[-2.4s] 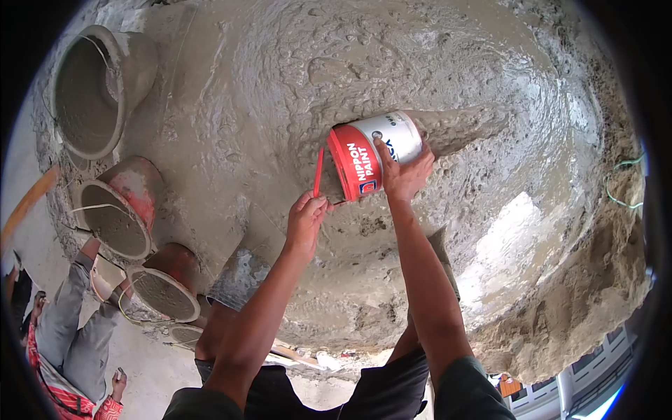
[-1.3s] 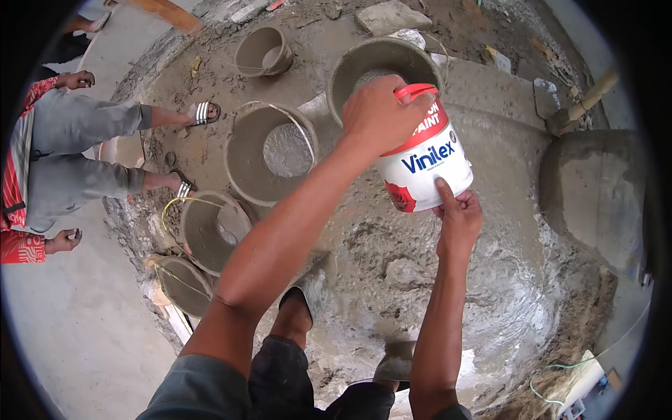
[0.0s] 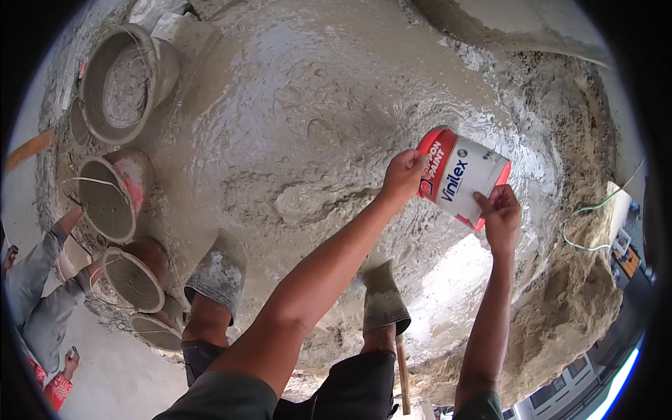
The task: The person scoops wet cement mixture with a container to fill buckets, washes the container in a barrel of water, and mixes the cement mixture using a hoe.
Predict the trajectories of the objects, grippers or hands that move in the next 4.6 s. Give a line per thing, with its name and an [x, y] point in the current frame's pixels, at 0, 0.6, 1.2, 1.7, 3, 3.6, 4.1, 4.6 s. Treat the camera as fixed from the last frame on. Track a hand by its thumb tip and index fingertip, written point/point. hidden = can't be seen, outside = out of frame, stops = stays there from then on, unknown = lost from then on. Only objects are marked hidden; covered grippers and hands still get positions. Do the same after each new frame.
red and white Nippon Paint bucket: [462, 178] [355, 121] [308, 227] [193, 203] [72, 160] [45, 212] [61, 218] [395, 247]
left hand: [427, 154]/[430, 161] [323, 167]/[327, 173] [316, 278]/[304, 270] [135, 247]/[134, 249] [50, 134]/[54, 135] [19, 247]/[23, 249] [65, 247]/[66, 248] [346, 233]/[349, 241]
right hand: [480, 196]/[489, 202] [367, 103]/[398, 96] [334, 191]/[348, 192] [275, 243]/[286, 220] [83, 151]/[96, 157] [81, 223]/[86, 211] [63, 268]/[59, 259] [411, 274]/[425, 278]

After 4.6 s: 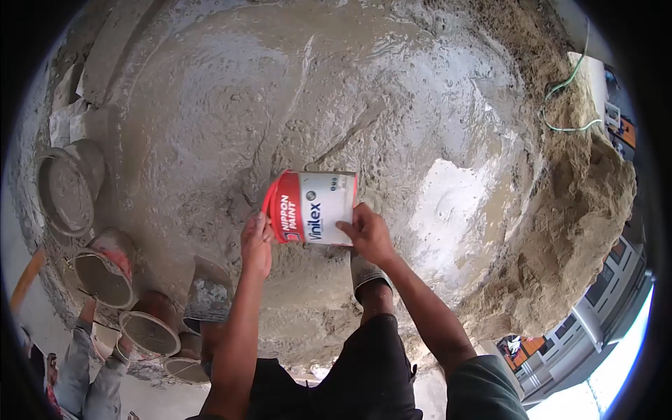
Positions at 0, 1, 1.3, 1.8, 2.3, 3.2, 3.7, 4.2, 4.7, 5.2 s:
red and white Nippon Paint bucket: [311, 208] [371, 153] [322, 169] [237, 182] [190, 286] [89, 313] [161, 287] [340, 82] [230, 122] [246, 231]
left hand: [259, 216]/[266, 222] [331, 158]/[334, 162] [276, 181]/[280, 185] [219, 214]/[223, 213] [151, 338]/[155, 336] [90, 320]/[93, 319] [161, 314]/[165, 315] [315, 87]/[319, 90] [229, 173]/[233, 177] [253, 269]/[251, 267]
right hand: [342, 227]/[359, 226] [382, 161]/[418, 166] [334, 181]/[371, 182] [260, 174]/[264, 171] [256, 251]/[263, 242] [91, 338]/[89, 333] [177, 340]/[169, 334] [367, 78]/[385, 73] [223, 113]/[244, 71] [250, 203]/[270, 183]

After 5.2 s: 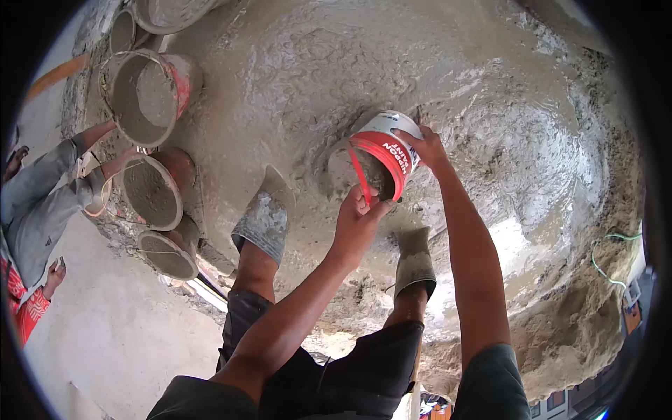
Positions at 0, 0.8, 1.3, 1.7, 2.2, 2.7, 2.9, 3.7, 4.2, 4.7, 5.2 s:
red and white Nippon Paint bucket: [380, 155] [126, 124] [88, 131] [167, 158] [458, 278] [159, 227] [123, 228] [435, 241] [500, 214] [398, 185] [306, 192]
left hand: [382, 199]/[375, 195] [83, 154]/[87, 155] [74, 142]/[79, 142] [136, 223]/[134, 221] [443, 367]/[430, 357] [131, 263]/[139, 263] [115, 241]/[122, 241] [396, 232]/[397, 239] [475, 207]/[473, 214] [349, 175]/[348, 184] [280, 234]/[281, 235]
right hand: [397, 133]/[415, 130] [183, 135]/[196, 128] [106, 154]/[108, 152] [262, 178]/[264, 179] [503, 284]/[507, 275] [218, 231]/[224, 221] [140, 239]/[142, 235] [444, 267]/[453, 274] [511, 211]/[526, 228] [411, 179]/[438, 205] [356, 175]/[354, 173]

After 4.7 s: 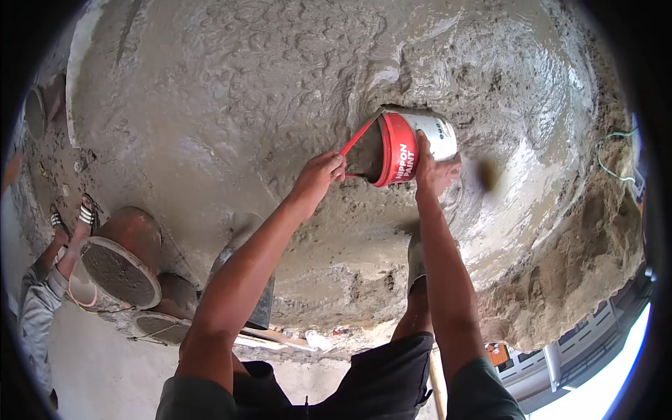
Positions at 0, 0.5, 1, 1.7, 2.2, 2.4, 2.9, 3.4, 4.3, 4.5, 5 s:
red and white Nippon Paint bucket: [410, 147] [295, 204] [141, 333] [99, 310] [121, 315] [319, 225] outside [268, 128] [166, 314] [110, 323] [103, 340]
left hand: [343, 156]/[346, 169] [283, 295]/[284, 292] [118, 386]/[127, 382] [102, 319]/[109, 319] [142, 337]/[149, 337] [250, 231]/[264, 242] [268, 1]/outside [302, 203]/[308, 203] outside/[165, 402] [107, 386]/[112, 376] [93, 367]/[102, 363]
right hand: [421, 135]/[460, 156] [354, 152]/[347, 151] [205, 301]/[208, 289] [105, 351]/[100, 347] [151, 384]/[146, 385] [354, 272]/[375, 272] unknown

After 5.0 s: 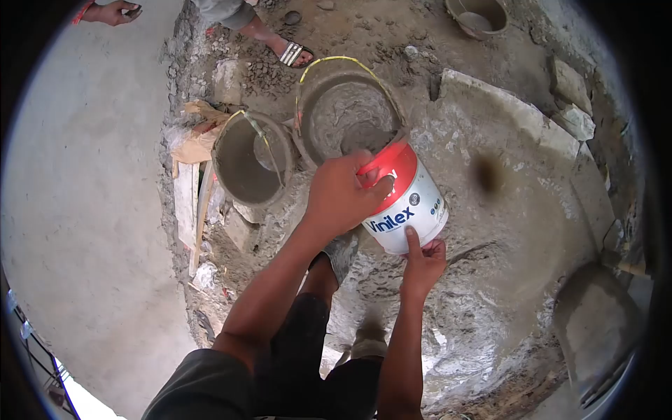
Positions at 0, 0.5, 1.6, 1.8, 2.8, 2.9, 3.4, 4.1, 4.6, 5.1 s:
red and white Nippon Paint bucket: [399, 199] [289, 202] [476, 307] [525, 270] [432, 265] [423, 280] [414, 324] [305, 205] [242, 179] [239, 190]
left hand: [386, 186]/[370, 184] [239, 184]/[242, 196] [474, 276]/[467, 281] [515, 252]/[512, 258] [401, 295]/[402, 300] [399, 305]/[399, 310] [418, 365]/[411, 360] [248, 215]/[242, 224] [200, 190]/[205, 196] [210, 219]/[214, 226]
right hand: [410, 231]/[421, 244] [317, 235]/[338, 236] [471, 319]/[474, 328] [528, 284]/[531, 292] [427, 259]/[451, 247] [417, 270]/[439, 258] [438, 313]/[436, 311] [344, 243]/[358, 236] [217, 215]/[219, 206] [213, 246]/[211, 239]

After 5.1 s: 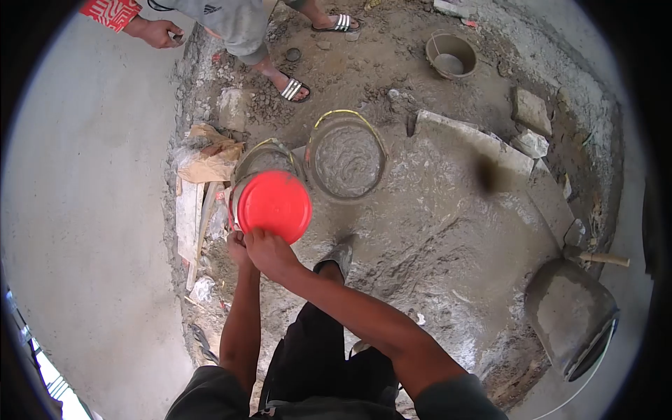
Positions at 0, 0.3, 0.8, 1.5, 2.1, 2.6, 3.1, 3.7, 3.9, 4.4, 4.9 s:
red and white Nippon Paint bucket: [272, 208] [352, 240] [467, 409] [501, 393] [615, 346] hidden hidden hidden hidden [607, 373] [589, 349]
left hand: [240, 231]/[243, 236] [330, 243]/[329, 250] [472, 406]/[470, 402] [520, 391]/[519, 389] unknown
right hand: [260, 248]/[259, 243] [363, 274]/[372, 274] [403, 404]/[404, 403] outside [494, 419]/[492, 418] [582, 369]/[581, 366] [590, 332]/[589, 325] [616, 343]/[614, 335] [616, 350]/[616, 344] [599, 383]/[597, 390] [587, 356]/[581, 359]

